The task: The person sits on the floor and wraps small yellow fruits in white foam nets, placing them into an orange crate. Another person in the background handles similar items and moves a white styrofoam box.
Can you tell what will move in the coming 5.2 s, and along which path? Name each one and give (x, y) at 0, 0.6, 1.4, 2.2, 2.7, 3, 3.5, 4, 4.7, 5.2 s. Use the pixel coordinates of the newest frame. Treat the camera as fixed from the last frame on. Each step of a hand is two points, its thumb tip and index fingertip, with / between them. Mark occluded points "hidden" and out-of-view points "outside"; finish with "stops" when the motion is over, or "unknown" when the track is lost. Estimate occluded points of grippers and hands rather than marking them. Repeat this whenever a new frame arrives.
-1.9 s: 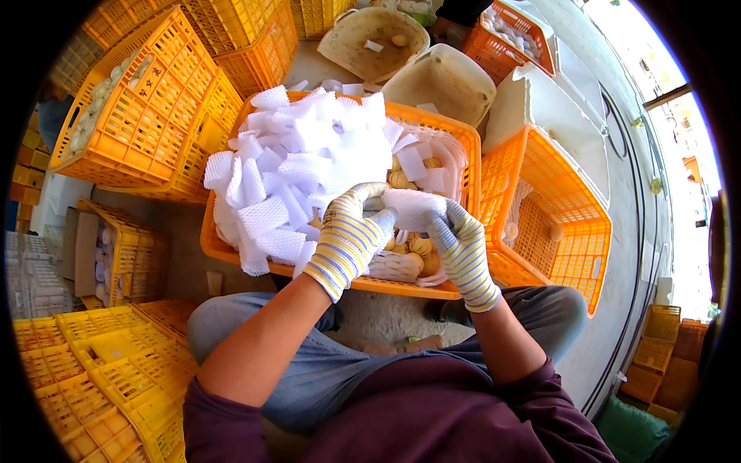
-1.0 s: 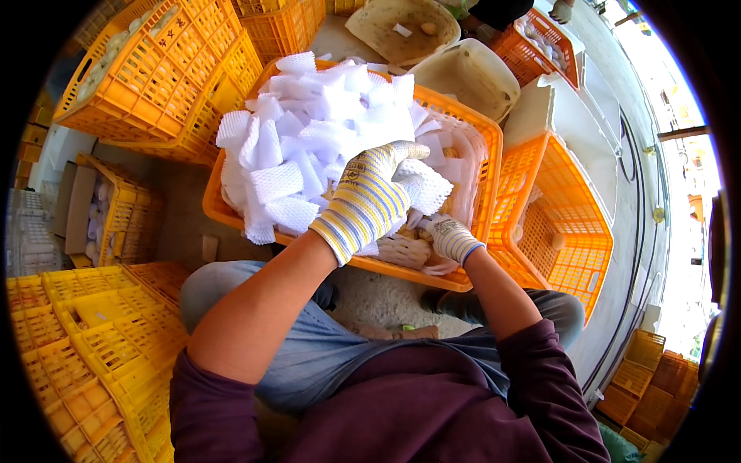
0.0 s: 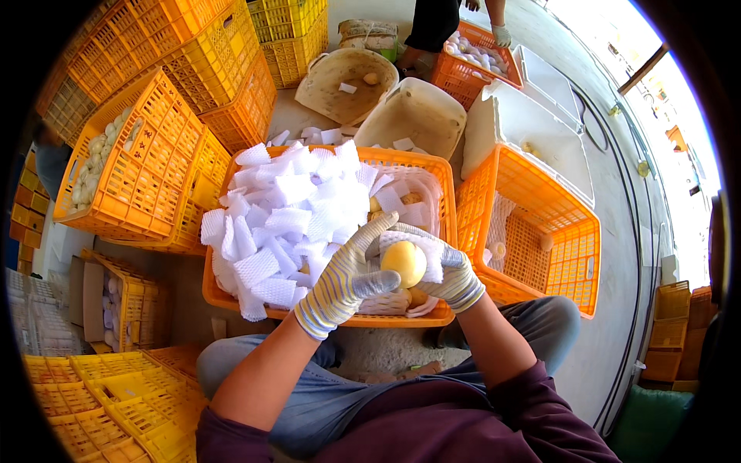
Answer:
white foam net: (424, 252) (378, 243) hidden (513, 269) stops
yellow fruit: (403, 263) (364, 242) hidden (513, 269) stops
white foam net: hidden hidden hidden (398, 262) (380, 249) (376, 251) (364, 241) (379, 265) (377, 278) (381, 268)
yellow fruit: hidden hidden hidden hidden hidden hidden (430, 233) (396, 238) (398, 240) (403, 253)
left hand: (398, 277)/(393, 217) (382, 254)/(359, 212) (344, 232)/(330, 201) (385, 260)/(380, 234) (377, 248)/(381, 219) (371, 247)/(375, 221) (352, 233)/(356, 212) (377, 244)/(383, 229) (377, 249)/(380, 239) (378, 249)/(384, 231)
right hand: (405, 259)/(390, 226) (396, 250)/(398, 214) (498, 237)/(505, 233) (415, 265)/(407, 261) (409, 280)/(402, 273) (408, 310)/(395, 287) (455, 229)/(417, 228) (409, 249)/(399, 226) (427, 233)/(393, 237) (413, 274)/(401, 227)

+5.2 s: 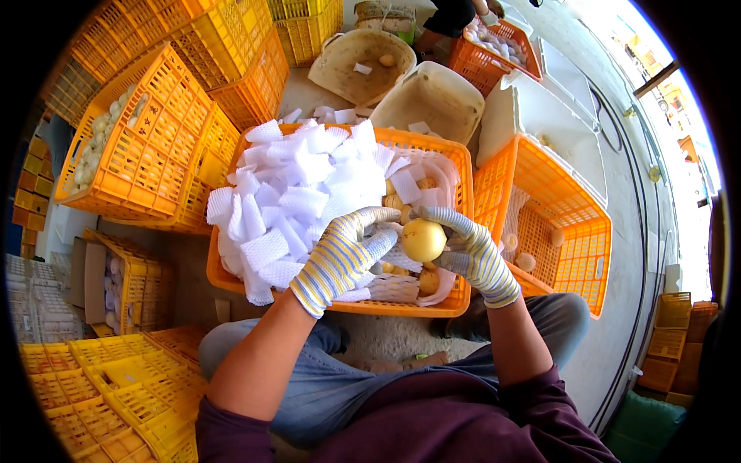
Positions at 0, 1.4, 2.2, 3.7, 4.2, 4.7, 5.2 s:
white foam net: (399, 255) (421, 241) (519, 201) (513, 225) stops
yellow fruit: (423, 240) (403, 245) (518, 198) (513, 225) stops
white foam net: hidden hidden hidden (402, 222) (382, 216) stops
left hand: (396, 235)/(402, 215) (421, 262)/(406, 209) (372, 220)/(365, 197) (384, 226)/(380, 195) (380, 218)/(373, 189) (376, 213)/(375, 188) (374, 208)/(373, 181)
right hand: (431, 262)/(421, 212) (436, 249)/(441, 207) (507, 198)/(512, 189) (411, 220)/(405, 212) (397, 224)/(397, 199) (407, 205)/(375, 214) (388, 266)/(387, 248)

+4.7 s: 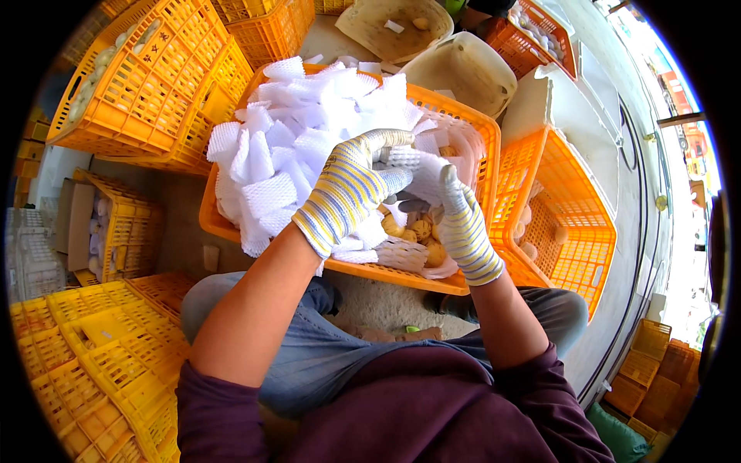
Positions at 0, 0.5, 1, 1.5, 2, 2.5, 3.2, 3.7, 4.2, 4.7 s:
white foam net: (417, 171) (421, 174) (391, 170) (399, 189) (456, 205) (423, 191) (496, 218) (523, 229) stops
yellow fruit: hidden hidden (452, 203) (418, 195) (428, 209) (408, 187) (493, 217) (523, 229) stops
white foam net: hidden hidden hidden hidden hidden hidden (453, 159) (465, 151) (458, 175) (454, 177)
left hand: (411, 172)/(413, 144) (410, 165)/(412, 137) (377, 167)/(380, 138) (424, 180)/(422, 171) (440, 209)/(446, 151) (430, 209)/(419, 174) (405, 170)/(401, 151) (406, 173)/(405, 148) (421, 189)/(416, 153) (411, 178)/(399, 133)
right hand: (446, 169)/(405, 173) (398, 230)/(399, 211) (467, 201)/(448, 197) (425, 219)/(451, 176) (479, 215)/(461, 167) (442, 221)/(468, 170) (528, 213)/(536, 211) (465, 165)/(467, 161) (457, 201)/(459, 178) (446, 207)/(453, 182)

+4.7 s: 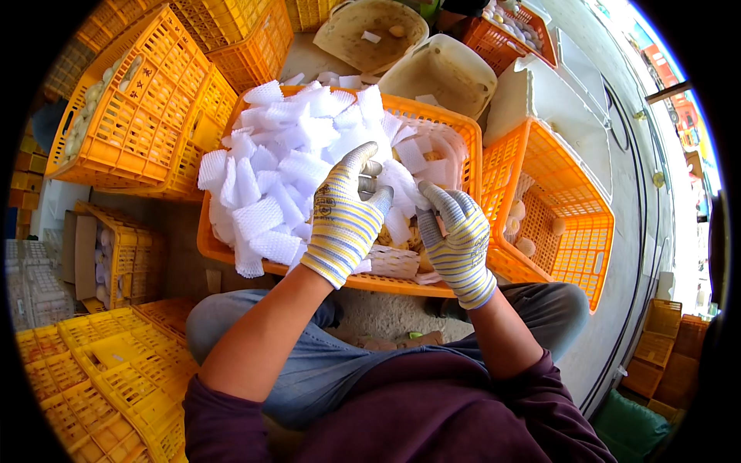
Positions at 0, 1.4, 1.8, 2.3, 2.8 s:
white foam net: (401, 186) (358, 182) (409, 193) (401, 199) (461, 207)
yellow fruit: hidden (423, 243) (423, 212) (419, 203) (414, 207)
left hand: (386, 188)/(369, 147) (358, 178)/(360, 146) (404, 218)/(417, 171) (407, 217)/(409, 176) (400, 192)/(413, 177)
right hand: (422, 212)/(425, 187) (422, 253)/(427, 235) (452, 209)/(418, 206) (449, 195)/(406, 214) (459, 191)/(422, 183)

